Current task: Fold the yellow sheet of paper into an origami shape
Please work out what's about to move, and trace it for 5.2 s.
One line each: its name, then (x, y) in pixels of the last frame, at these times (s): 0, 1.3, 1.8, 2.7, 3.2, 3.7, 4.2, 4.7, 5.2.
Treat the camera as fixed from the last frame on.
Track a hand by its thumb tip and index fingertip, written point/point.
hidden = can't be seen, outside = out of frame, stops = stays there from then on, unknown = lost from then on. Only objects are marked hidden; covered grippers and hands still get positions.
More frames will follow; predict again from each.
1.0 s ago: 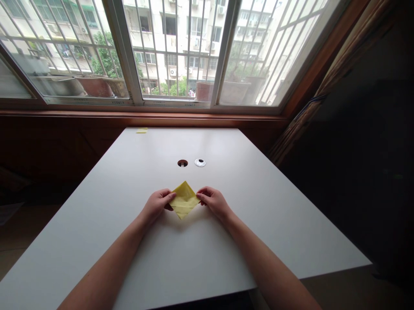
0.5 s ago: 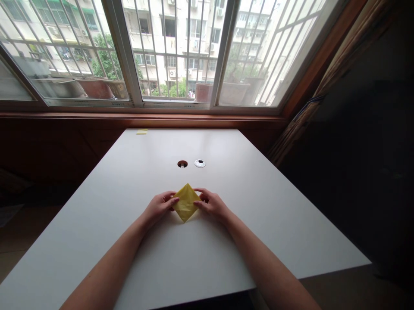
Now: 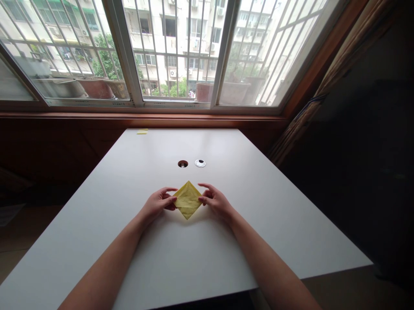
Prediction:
yellow sheet of paper: (188, 200) (188, 206) (186, 203) (181, 197) (181, 196) (185, 198) (188, 200) (195, 205) (195, 196)
left hand: (177, 197)/(178, 191) (183, 207)/(188, 203) (179, 199)/(180, 202) (175, 192)/(172, 182) (175, 193)/(172, 183) (177, 194)/(176, 183) (179, 199)/(179, 188) (185, 210)/(188, 201) (183, 214)/(191, 207)
right hand: (200, 199)/(198, 186) (193, 206)/(186, 200) (198, 200)/(196, 202) (189, 215)/(185, 198) (193, 207)/(188, 199) (196, 202)/(192, 202) (206, 192)/(204, 192) (210, 187)/(213, 180) (210, 186)/(211, 185)

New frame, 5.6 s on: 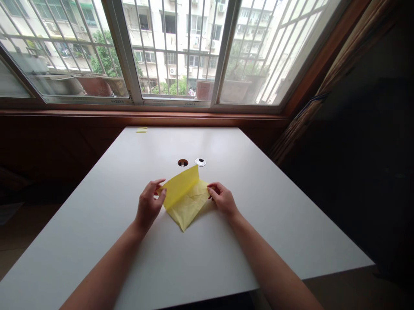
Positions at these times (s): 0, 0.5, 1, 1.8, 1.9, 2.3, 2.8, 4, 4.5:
yellow sheet of paper: (184, 197) (185, 199) (187, 199) (186, 188) stops
left hand: (165, 190)/(165, 182) (159, 192)/(162, 181) (156, 202)/(171, 196) (163, 195)/(162, 199) (163, 195)/(161, 200) (163, 196)/(161, 199) (162, 194)/(157, 197) (183, 210)/(181, 190) (176, 214)/(173, 194)
right hand: (209, 189)/(208, 188) (216, 192)/(209, 190) (211, 195)/(208, 194) (213, 192)/(213, 193) (213, 191)/(213, 193) (211, 196)/(211, 199) (213, 195)/(213, 186) (191, 213)/(188, 193) (208, 213)/(205, 192)

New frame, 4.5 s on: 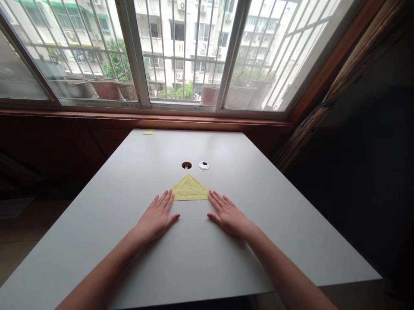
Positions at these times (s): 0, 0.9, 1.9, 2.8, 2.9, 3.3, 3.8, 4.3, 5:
yellow sheet of paper: (190, 189) (182, 198) (183, 199) (184, 198) (184, 198) (186, 199) (187, 199) (192, 199) (187, 194)
left hand: (178, 215)/(176, 195) (197, 205)/(194, 191) (170, 206)/(168, 192) (156, 205)/(154, 192) (152, 204)/(150, 192) (150, 202)/(152, 194) (164, 212)/(167, 206) (169, 216)/(175, 216) (166, 213)/(175, 209)

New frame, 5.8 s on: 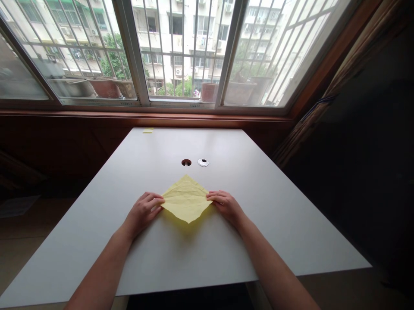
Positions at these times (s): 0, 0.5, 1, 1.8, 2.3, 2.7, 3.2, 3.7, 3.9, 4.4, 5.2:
left hand: (161, 206)/(166, 202) (159, 202)/(159, 205) (159, 201)/(157, 204) (192, 214)/(195, 197) (188, 214)/(189, 197) (174, 222)/(173, 201) (160, 223)/(160, 202) (204, 205)/(199, 190) (202, 203)/(198, 187) (171, 201)/(169, 187) (170, 202)/(166, 188)
right hand: (212, 200)/(207, 202) (213, 197)/(214, 202) (215, 197)/(217, 200) (216, 197)/(217, 200) (196, 218)/(191, 202) (208, 220)/(205, 201) (214, 221)/(211, 203) (215, 222)/(211, 203) (216, 223)/(212, 204) (218, 224)/(214, 204) (184, 211)/(182, 192)

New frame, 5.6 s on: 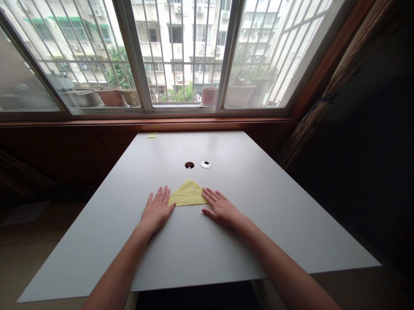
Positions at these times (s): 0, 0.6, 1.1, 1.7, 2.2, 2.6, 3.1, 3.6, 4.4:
yellow sheet of paper: (189, 195) (190, 195) (192, 200) (192, 195) (192, 200) (191, 199) (189, 197) (191, 189) (193, 208)
left hand: (174, 204)/(171, 190) (172, 207)/(170, 191) (172, 208)/(175, 194) (171, 203)/(168, 187) (174, 210)/(183, 204) (172, 208)/(179, 204) (163, 200)/(166, 205) (162, 198)/(159, 184) (169, 199)/(167, 189)
right hand: (204, 210)/(202, 193) (219, 207)/(216, 191) (215, 212)/(213, 195) (216, 208)/(210, 201) (211, 216)/(203, 212) (211, 215)/(204, 208) (217, 206)/(216, 205) (222, 201)/(224, 189) (220, 201)/(223, 186)

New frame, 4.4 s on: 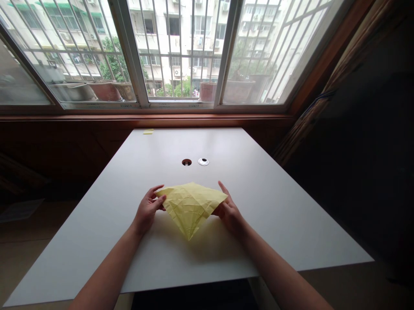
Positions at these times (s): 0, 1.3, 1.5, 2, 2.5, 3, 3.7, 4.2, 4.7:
left hand: (165, 197)/(163, 186) (168, 202)/(168, 197) (169, 203)/(169, 200) (183, 213)/(184, 198) (177, 208)/(180, 201) (181, 206)/(182, 203) (182, 201)/(184, 202) (177, 196)/(179, 195) (174, 192)/(169, 181)
right hand: (218, 199)/(221, 183) (212, 202)/(214, 187) (200, 214)/(199, 195) (196, 218)/(195, 196) (200, 216)/(197, 196) (198, 212)/(196, 200) (198, 203)/(199, 203) (201, 201)/(200, 191) (205, 196)/(205, 179)

